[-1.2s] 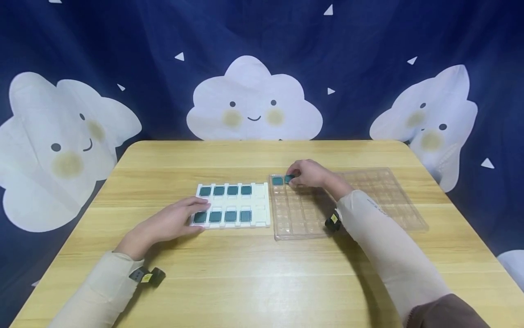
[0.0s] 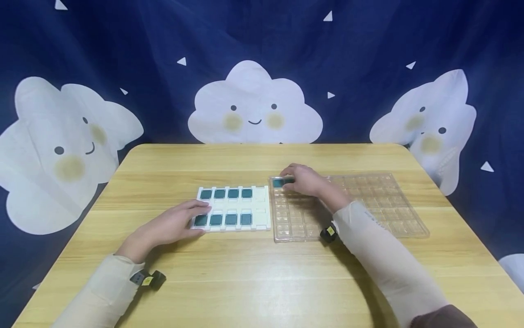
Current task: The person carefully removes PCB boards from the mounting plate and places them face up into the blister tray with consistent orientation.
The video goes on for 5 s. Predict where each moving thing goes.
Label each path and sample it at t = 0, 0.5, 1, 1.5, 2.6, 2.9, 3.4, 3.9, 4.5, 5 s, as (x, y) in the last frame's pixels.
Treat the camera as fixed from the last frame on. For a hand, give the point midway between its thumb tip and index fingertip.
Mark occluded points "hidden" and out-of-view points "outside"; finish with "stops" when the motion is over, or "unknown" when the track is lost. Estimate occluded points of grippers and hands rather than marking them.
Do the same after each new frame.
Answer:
green square PCB: (246, 193) (246, 193) (246, 193) (246, 193) (247, 192) (246, 192) (246, 191) (246, 190) (249, 183) (263, 180)
right hand: (280, 182) (267, 183) (254, 184) (242, 188) (241, 192) (241, 193) (240, 193) (241, 193) (244, 184) (259, 181)

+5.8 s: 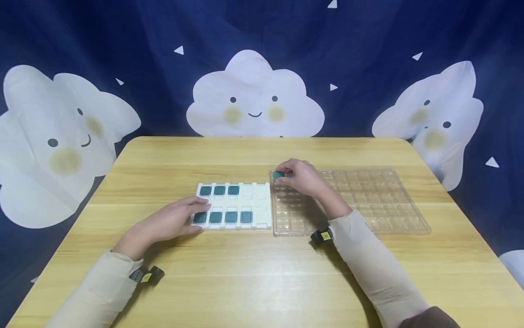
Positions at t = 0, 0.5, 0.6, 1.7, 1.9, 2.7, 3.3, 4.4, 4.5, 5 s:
green square PCB: (279, 175) (280, 180) (280, 181) (280, 185) stops
right hand: (275, 177) (276, 182) (275, 183) (275, 186) (275, 187) (266, 186) (241, 209) (240, 220) stops

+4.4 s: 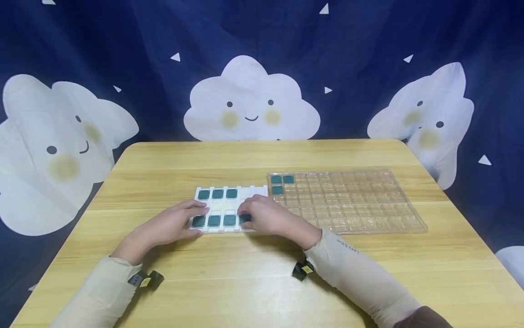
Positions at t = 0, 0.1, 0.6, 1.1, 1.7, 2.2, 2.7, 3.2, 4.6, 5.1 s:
green square PCB: (245, 219) (245, 218) (245, 219) (245, 217) (250, 207) (260, 199) (268, 192) (276, 186) (289, 186) (290, 188)
right hand: (238, 223) (238, 223) (240, 222) (240, 221) (245, 209) (255, 201) (264, 195) (272, 188) (286, 187) (286, 188)

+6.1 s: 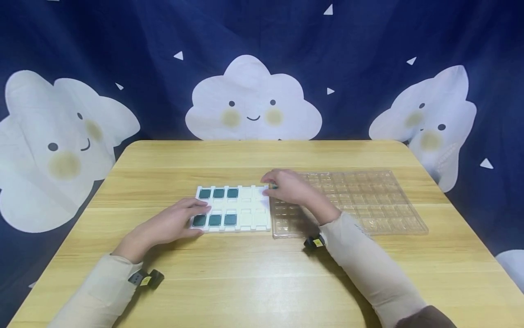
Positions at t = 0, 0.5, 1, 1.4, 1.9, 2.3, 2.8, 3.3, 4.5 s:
green square PCB: (232, 192) (232, 192) (232, 193) (232, 193) (232, 193) (232, 193) (233, 191) (241, 188) (262, 185)
right hand: (261, 188) (237, 191) (225, 194) (225, 194) (225, 195) (226, 195) (227, 193) (235, 190) (257, 187)

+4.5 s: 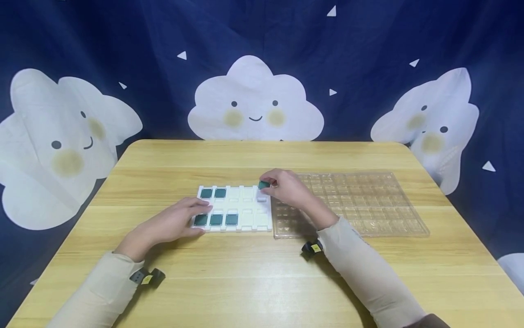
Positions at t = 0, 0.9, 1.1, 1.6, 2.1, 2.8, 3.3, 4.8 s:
green square PCB: (264, 185) (276, 187) (279, 190) (281, 197) (281, 200) (281, 200) hidden (280, 202)
right hand: (259, 187) (271, 188) (274, 192) (277, 201) (276, 202) (275, 202) (277, 198) (230, 214)

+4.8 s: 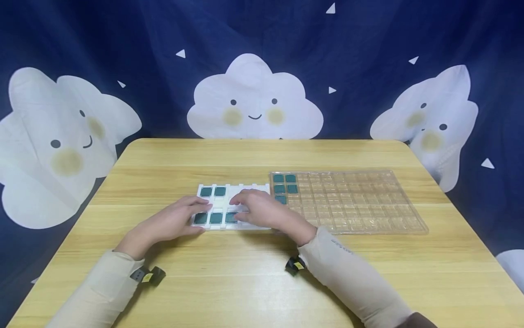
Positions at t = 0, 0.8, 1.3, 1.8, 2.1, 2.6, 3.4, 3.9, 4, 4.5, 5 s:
green square PCB: (231, 218) (231, 217) (231, 217) (231, 217) (231, 217) (234, 214) (245, 209) (254, 206) (255, 205) (264, 201) (278, 197)
right hand: (230, 212) (226, 221) (226, 221) (226, 221) (226, 220) (227, 216) (241, 210) (249, 208) (252, 207) (260, 204) (273, 200)

